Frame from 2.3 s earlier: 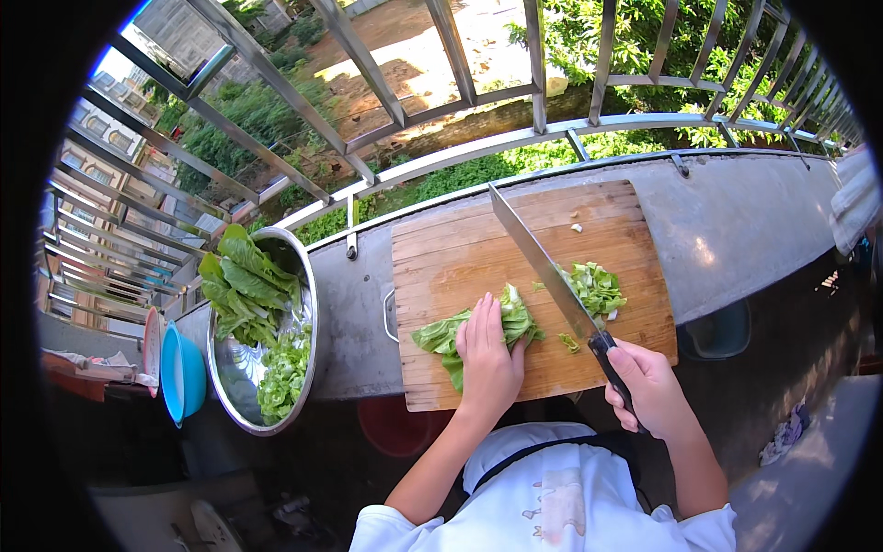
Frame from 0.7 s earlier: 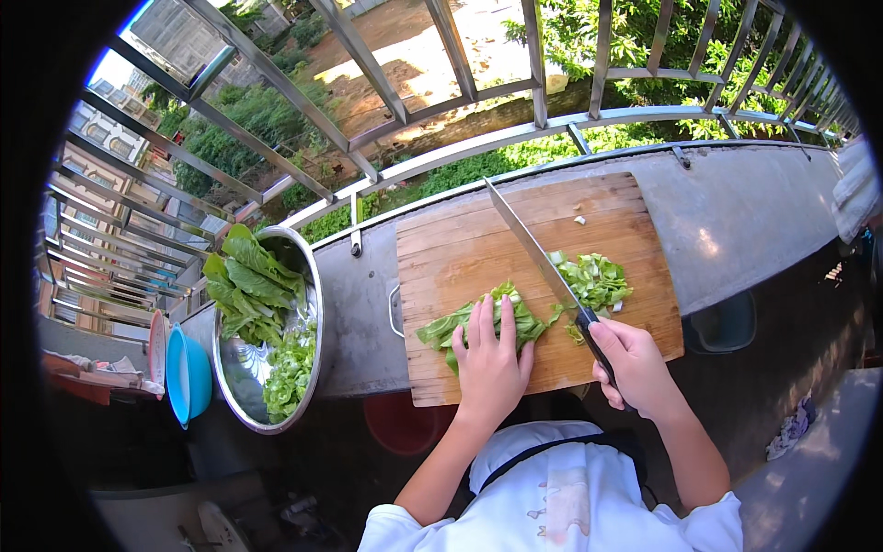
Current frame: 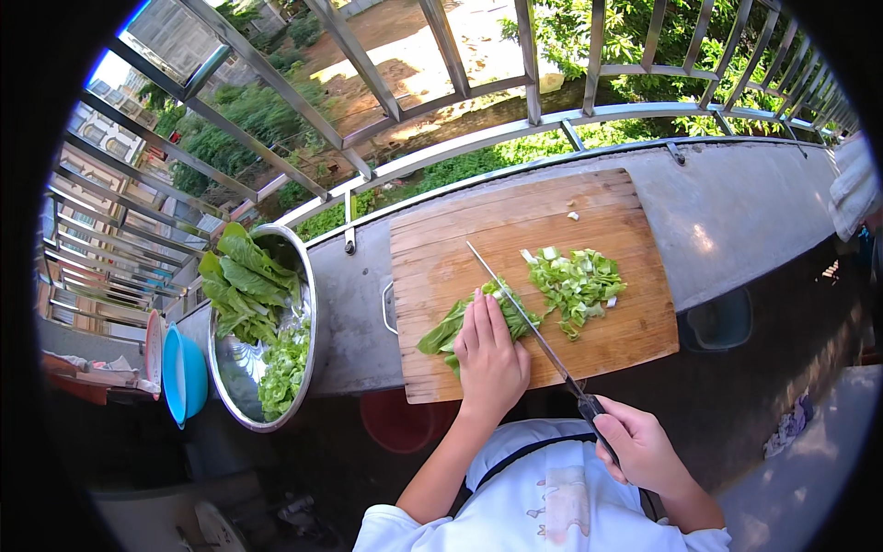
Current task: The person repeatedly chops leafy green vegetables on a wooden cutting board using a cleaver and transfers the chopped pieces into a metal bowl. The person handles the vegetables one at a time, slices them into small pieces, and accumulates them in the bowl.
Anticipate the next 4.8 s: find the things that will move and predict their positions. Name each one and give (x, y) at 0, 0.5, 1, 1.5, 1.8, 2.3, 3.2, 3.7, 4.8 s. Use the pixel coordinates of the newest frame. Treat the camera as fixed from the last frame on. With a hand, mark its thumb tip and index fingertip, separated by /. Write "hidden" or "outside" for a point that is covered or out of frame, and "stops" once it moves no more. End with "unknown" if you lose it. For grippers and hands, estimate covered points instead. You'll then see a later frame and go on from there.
steel cleaver with black handle: (544, 346) (506, 307) (544, 286) (543, 349) (540, 358) (495, 301) (553, 313) (556, 326) (490, 296)
left hand: (515, 342)/(488, 298) (517, 344)/(493, 304) (513, 342)/(487, 302) (508, 350)/(483, 303) (511, 349)/(483, 303) (514, 350)/(489, 306) (491, 345)/(487, 297) (506, 344)/(494, 298) (508, 347)/(485, 305)
right hand: (595, 420)/(579, 407) (550, 368)/(539, 374) (586, 336)/(568, 330) (598, 429)/(582, 406) (586, 431)/(572, 411) (538, 359)/(527, 350) (612, 377)/(589, 370) (611, 398)/(591, 383) (532, 334)/(519, 342)

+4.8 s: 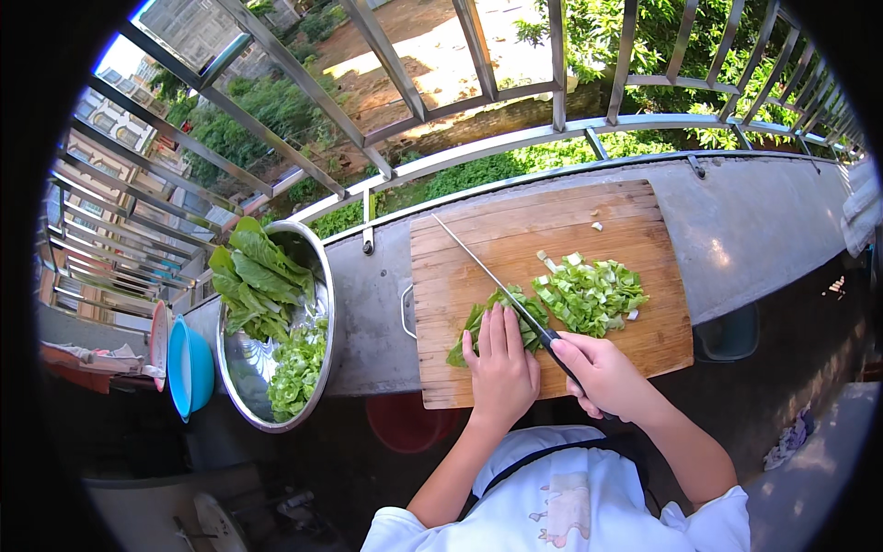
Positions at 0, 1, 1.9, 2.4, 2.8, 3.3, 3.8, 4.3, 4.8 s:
steel cleaver with black handle: (515, 302) (549, 355) (503, 308) (547, 347) (514, 299) (559, 309) (556, 358) (546, 367) (484, 301)
bunch of green leaves: (497, 326) (495, 331) (475, 310) (496, 328) (497, 329) (495, 323) (501, 327) (498, 325) (490, 322)
left hand: (527, 353)/(507, 310) (520, 361)/(499, 312) (527, 352)/(496, 312) (517, 348)/(485, 310) (518, 346)/(486, 311) (495, 340)/(487, 302) (516, 360)/(488, 314) (512, 347)/(492, 315) (520, 354)/(492, 322)
right hand: (556, 343)/(540, 349) (599, 431)/(585, 414) (545, 363)/(535, 362) (592, 400)/(582, 410) (553, 330)/(538, 342) (612, 372)/(591, 361) (615, 437)/(595, 413) (593, 435)/(580, 423) (523, 342)/(515, 352)

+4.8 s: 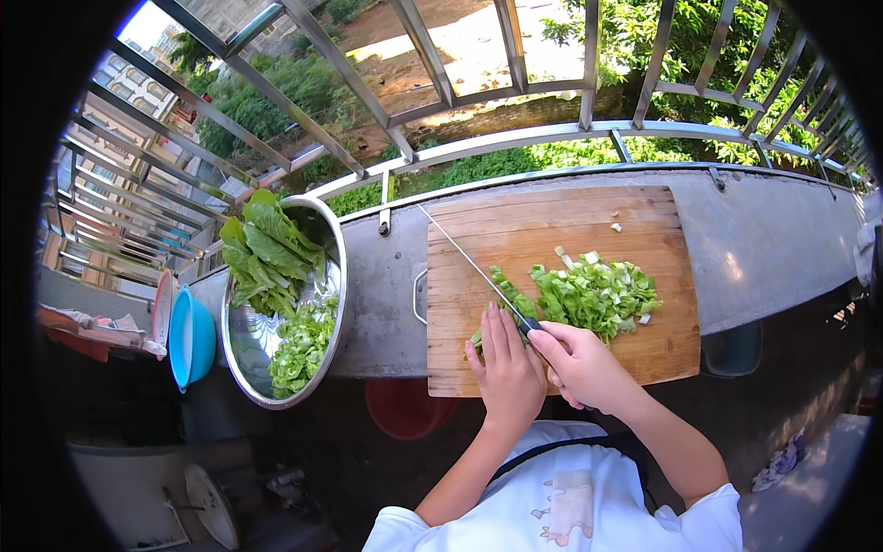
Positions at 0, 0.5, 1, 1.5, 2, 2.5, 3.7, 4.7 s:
steel cleaver with black handle: (499, 293) (548, 332) (550, 352) (534, 350) (510, 294) (553, 342) (480, 305) (537, 359)
bunch of green leaves: (502, 315) (503, 328) (505, 333) (503, 327) (498, 333) (504, 330) (498, 319) (496, 333)
left hand: (529, 349)/(504, 315) (525, 364)/(498, 314) (525, 362)/(496, 313) (527, 364)/(498, 317) (521, 351)/(497, 319) (517, 353)/(489, 320) (517, 365)/(498, 328) (518, 369)/(490, 333)
right hand: (535, 337)/(525, 347) (604, 391)/(584, 385) (609, 418)/(588, 408) (577, 404)/(570, 399) (552, 339)/(544, 349) (605, 412)/(589, 393) (526, 348)/(514, 361) (596, 419)/(577, 404)

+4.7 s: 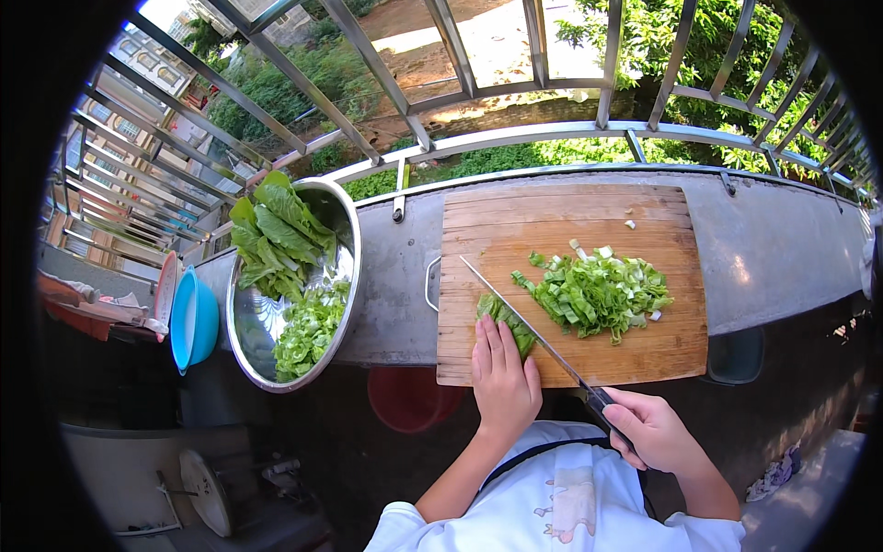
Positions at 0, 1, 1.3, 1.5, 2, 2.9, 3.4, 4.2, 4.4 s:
steel cleaver with black handle: (549, 349) (509, 324) (491, 291) (531, 289) (544, 351) (487, 297) (538, 342) (498, 326) (488, 310)
left hand: (527, 360)/(501, 323) (529, 366)/(507, 329) (531, 363)/(506, 326) (527, 360)/(504, 325) (512, 365)/(497, 327) (514, 369)/(504, 333) (509, 369)/(494, 335) (519, 374)/(503, 342) (518, 373)/(500, 340)
right hand: (606, 410)/(587, 396) (560, 372)/(546, 380) (536, 320)/(522, 332) (573, 324)/(557, 333) (604, 407)/(584, 398) (526, 325)/(513, 335) (599, 398)/(579, 385) (545, 367)/(533, 366) (532, 338)/(519, 346)

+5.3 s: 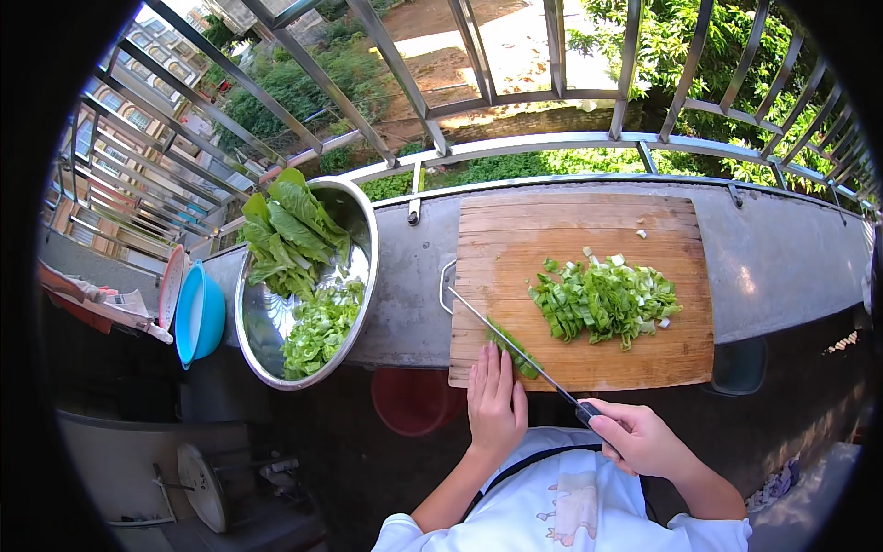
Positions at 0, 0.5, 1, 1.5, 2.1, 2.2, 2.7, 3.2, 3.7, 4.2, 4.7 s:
steel cleaver with black handle: (541, 371) (499, 330) (528, 316) (514, 356) (516, 318) (547, 310) (711, 318) (661, 327) (646, 327) (637, 313) (547, 261)
pile of chopped greens: (606, 298) (606, 298) (606, 298) (606, 298) (606, 298) (606, 298) (606, 298) (606, 298) (613, 290) (605, 277) (484, 242)
left hand: (518, 385)/(505, 351) (520, 385)/(512, 355) (510, 391)/(505, 362) (507, 397)/(503, 367) (516, 394)/(513, 366) (529, 387)/(527, 358) (496, 296)/(472, 268) (588, 301)/(540, 264) (641, 311)/(617, 265) (642, 294)/(619, 250) (535, 249)/(475, 215)
right hand: (592, 424)/(575, 410) (543, 369)/(530, 363) (577, 358)/(562, 349) (568, 402)/(553, 389) (562, 351)/(544, 359) (599, 348)/(577, 359) (741, 379)/(712, 366) (699, 378)/(665, 376) (680, 378)/(661, 401) (685, 364)/(646, 369) (633, 306)/(589, 327)

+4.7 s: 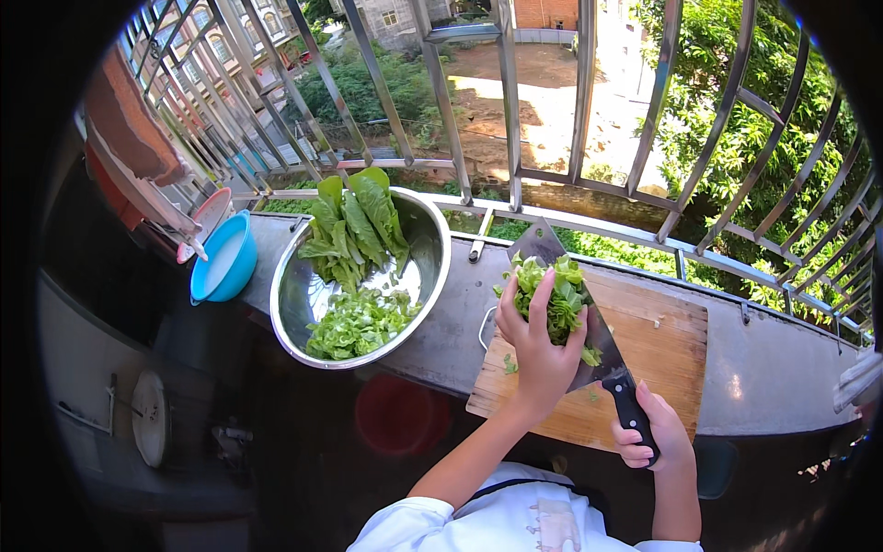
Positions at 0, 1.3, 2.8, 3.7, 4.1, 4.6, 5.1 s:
steel cleaver with black handle: (586, 327) (382, 274) (485, 244) (683, 368) (630, 392) (668, 414) (635, 413)
pile of chopped greens: (546, 297) (360, 310) stops
left hand: (582, 315)/(549, 274) (340, 296)/(335, 271) (409, 315)/(411, 291) (591, 340)/(597, 343) (532, 328)/(531, 309) (570, 338)/(580, 324) (599, 355)/(594, 329)
right hand: (643, 379)/(604, 388) (433, 267)/(445, 290) (548, 264)/(544, 296) (707, 415)/(681, 407) (676, 426)/(640, 432) (689, 466)/(664, 455) (652, 468)/(623, 460)

